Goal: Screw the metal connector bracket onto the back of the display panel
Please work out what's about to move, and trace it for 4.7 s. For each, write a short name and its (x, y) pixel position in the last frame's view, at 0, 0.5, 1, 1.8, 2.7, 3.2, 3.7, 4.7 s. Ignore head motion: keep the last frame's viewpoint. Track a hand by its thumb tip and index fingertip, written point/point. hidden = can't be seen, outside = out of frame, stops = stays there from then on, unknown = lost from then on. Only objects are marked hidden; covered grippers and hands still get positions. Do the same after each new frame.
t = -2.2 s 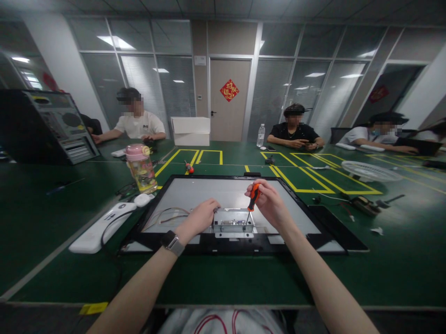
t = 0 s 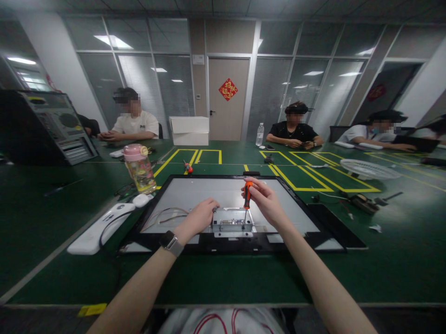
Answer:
right hand: (250, 188)/(246, 181) (251, 188)/(248, 180) (257, 184)/(250, 181) (256, 186)/(251, 182) (256, 186)/(253, 181) (255, 186)/(254, 182) (259, 183)/(254, 182) (255, 187)/(254, 182)

